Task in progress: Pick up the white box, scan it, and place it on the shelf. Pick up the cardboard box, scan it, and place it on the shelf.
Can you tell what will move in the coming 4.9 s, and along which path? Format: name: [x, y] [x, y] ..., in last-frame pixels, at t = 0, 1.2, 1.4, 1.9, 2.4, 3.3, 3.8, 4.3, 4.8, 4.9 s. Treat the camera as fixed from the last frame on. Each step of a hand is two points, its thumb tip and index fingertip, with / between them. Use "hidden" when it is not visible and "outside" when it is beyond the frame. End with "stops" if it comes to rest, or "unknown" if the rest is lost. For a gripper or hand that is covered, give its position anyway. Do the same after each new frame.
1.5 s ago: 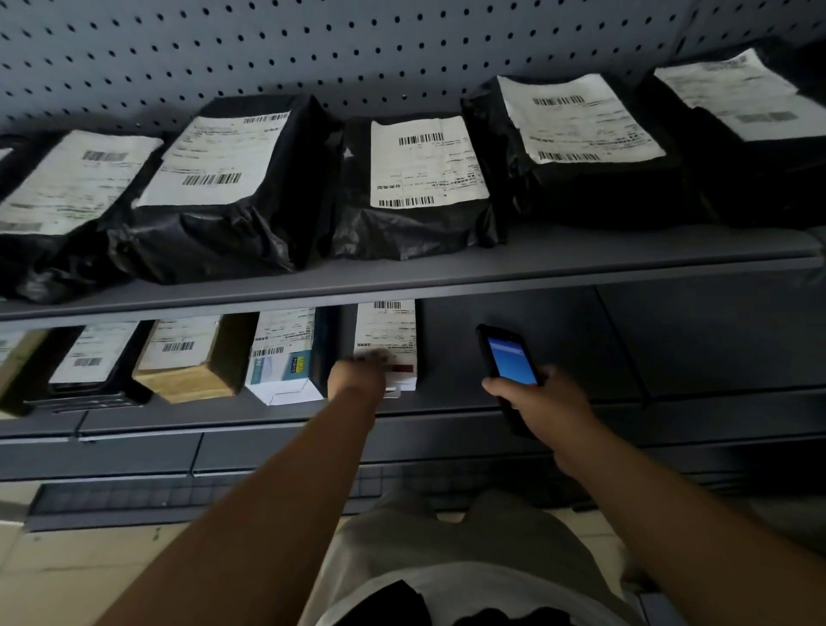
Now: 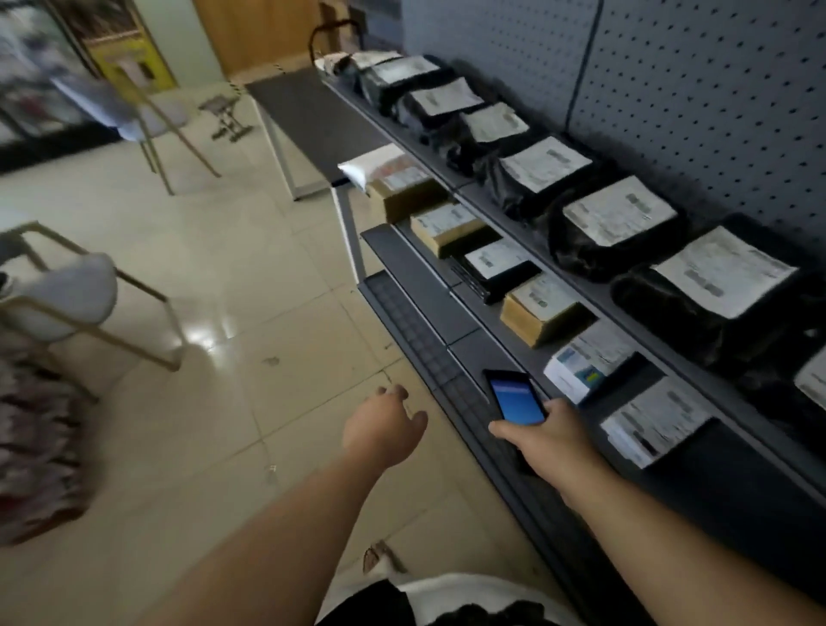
black handheld scanner: [519, 413] [265, 198] [246, 186] [196, 146] [190, 102] [166, 61] [190, 44] [229, 39] [261, 39] [268, 42]
left hand: [423, 405]/[403, 388] [214, 225]/[201, 230] [202, 210]/[189, 216] [149, 159]/[143, 164] [158, 117]/[152, 122] [139, 74]/[135, 78] [155, 52]/[151, 56] [204, 42]/[204, 45] [247, 39]/[252, 43] [254, 41]/[260, 43]
right hand: [489, 423]/[528, 411] [249, 204]/[276, 196] [231, 190]/[256, 182] [181, 150]/[207, 148] [178, 105]/[199, 105] [157, 63]/[174, 62] [181, 45]/[198, 47] [218, 38]/[239, 41] [252, 38]/[266, 43] [259, 38]/[277, 46]

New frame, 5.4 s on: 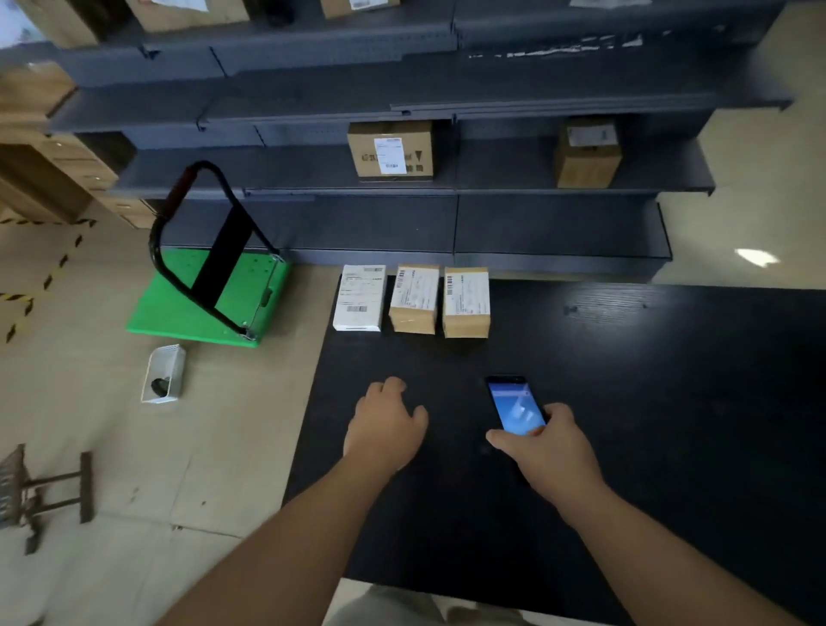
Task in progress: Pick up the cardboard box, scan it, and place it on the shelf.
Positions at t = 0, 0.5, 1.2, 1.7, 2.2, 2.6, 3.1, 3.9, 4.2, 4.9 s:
black handheld scanner: [519, 417] [538, 384] [547, 392] [545, 430] [585, 481] [628, 565] [569, 586] [514, 590] [571, 605] outside
small labeled cardboard box: [466, 301] [466, 301] [469, 294] [469, 353] [471, 393] [481, 443] [411, 443] [382, 440] [413, 446] outside
left hand: [420, 404]/[403, 382] [478, 335]/[453, 314] [486, 323]/[463, 292] [475, 374]/[456, 336] [474, 432]/[447, 373] [480, 495]/[444, 421] [396, 505]/[375, 420] [364, 499]/[346, 419] [400, 495]/[380, 417] outside/[722, 568]
right hand: [491, 431]/[541, 412] [515, 392]/[551, 386] [523, 396]/[561, 393] [516, 437]/[571, 424] [565, 523]/[607, 449] outside/[637, 520] outside/[579, 533] outside/[528, 541] outside/[595, 578] outside

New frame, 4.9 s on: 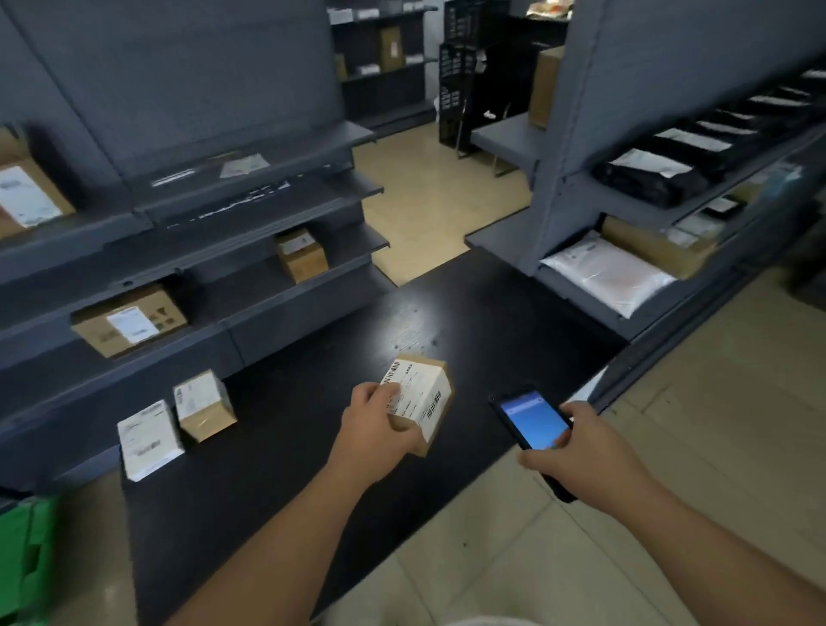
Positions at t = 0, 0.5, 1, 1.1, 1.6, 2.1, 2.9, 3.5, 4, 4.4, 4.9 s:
black handheld scanner: [539, 432] [818, 465] outside outside outside outside outside outside outside outside outside
small labeled cardboard box: [417, 400] [669, 388] [805, 356] [821, 339] outside outside outside outside outside outside outside
left hand: [418, 432]/[394, 383] [653, 429]/[623, 374] [776, 380]/[757, 348] [794, 365]/[777, 334] outside outside outside outside outside outside outside
right hand: [520, 459]/[553, 421] [786, 481]/outside outside outside outside outside outside outside outside outside outside

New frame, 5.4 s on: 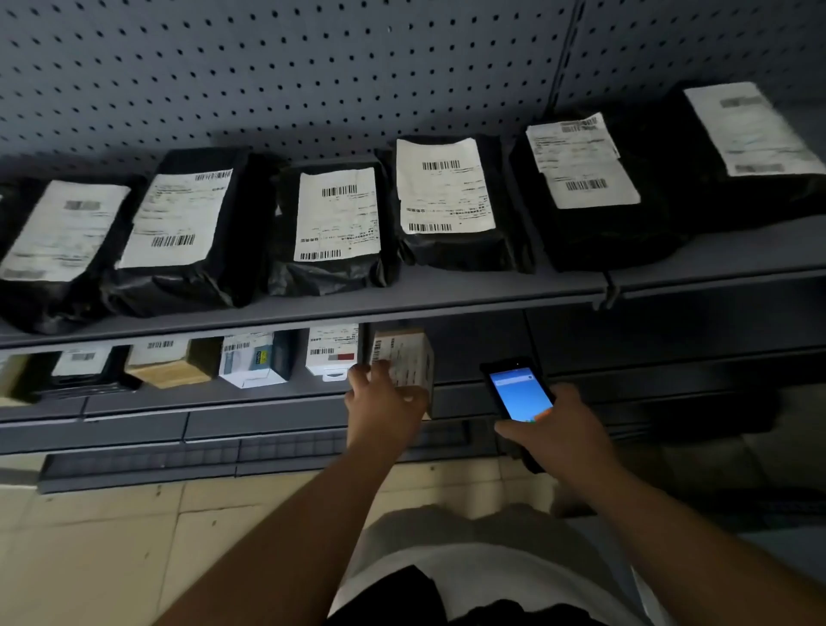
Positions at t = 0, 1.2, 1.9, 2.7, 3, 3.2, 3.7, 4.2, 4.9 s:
black handheld scanner: [523, 405] [516, 388] [457, 425] outside outside outside outside outside outside
small labeled cardboard box: [401, 367] [404, 336] [401, 339] hidden hidden hidden hidden hidden hidden
left hand: [420, 391]/[388, 360] [429, 362]/[384, 339] [355, 473]/[313, 450] outside outside outside outside outside outside
right hand: [500, 425]/[545, 400] [497, 410]/[535, 382] [441, 459]/[470, 408] outside/[23, 556] outside outside outside outside outside

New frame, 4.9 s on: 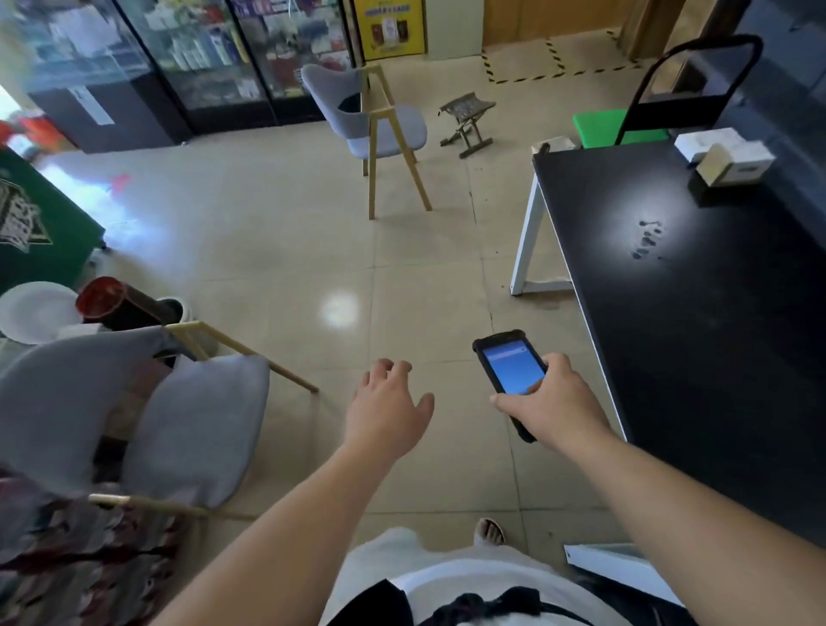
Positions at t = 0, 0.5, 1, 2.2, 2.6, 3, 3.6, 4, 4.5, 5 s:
black handheld scanner: [515, 377] [507, 244] [521, 173] [644, 113] [682, 146] [704, 175] [708, 200] [703, 198] [695, 165] [699, 111]
small labeled cardboard box: [734, 164] [734, 164] [734, 164] [734, 164] [734, 164] [734, 164] [741, 160] [738, 165] [712, 150] [705, 103]
left hand: [429, 389]/[407, 360] [444, 249]/[431, 234] [467, 177]/[457, 168] [599, 105]/[603, 101] [644, 130]/[651, 126] [687, 147]/[693, 141] [733, 167]/[744, 147] [721, 167]/[742, 149] [694, 142]/[719, 129] [680, 95]/[712, 74]
right hand: [493, 397]/[536, 372] [488, 255]/[525, 244] [505, 182]/[535, 175] [624, 110]/[649, 123] [665, 133]/[693, 159] [688, 162]/[711, 190] [697, 184]/[718, 217] [691, 182]/[713, 215] [676, 154]/[709, 177] [673, 109]/[722, 116]

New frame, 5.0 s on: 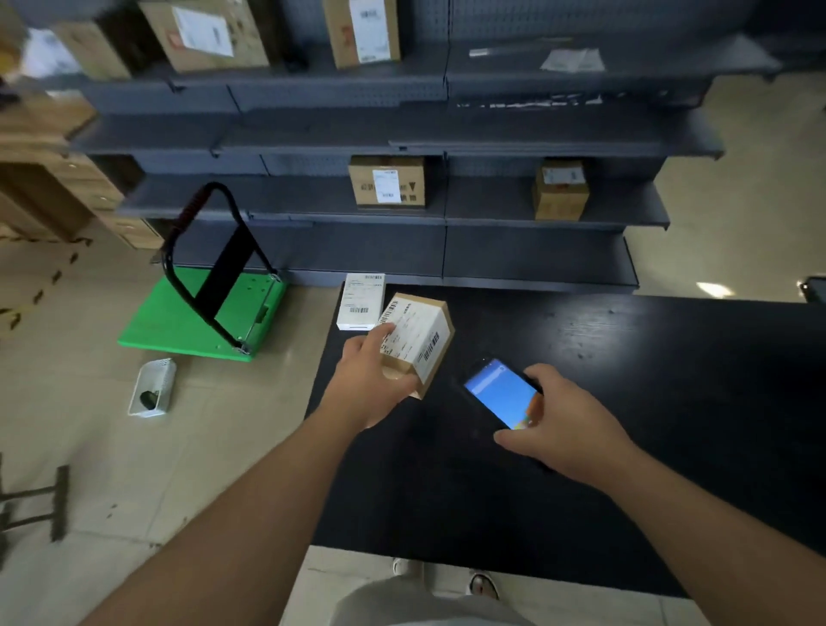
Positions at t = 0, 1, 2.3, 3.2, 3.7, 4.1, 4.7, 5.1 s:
black handheld scanner: [507, 399] [481, 432] outside hidden hidden hidden hidden hidden
small labeled cardboard box: [416, 341] [384, 353] [718, 553] outside outside hidden hidden hidden
left hand: [413, 376]/[389, 321] [370, 393]/[352, 328] [701, 618]/[706, 511] outside outside unknown
right hand: [498, 434]/[523, 374] [474, 479]/[498, 391] outside unknown

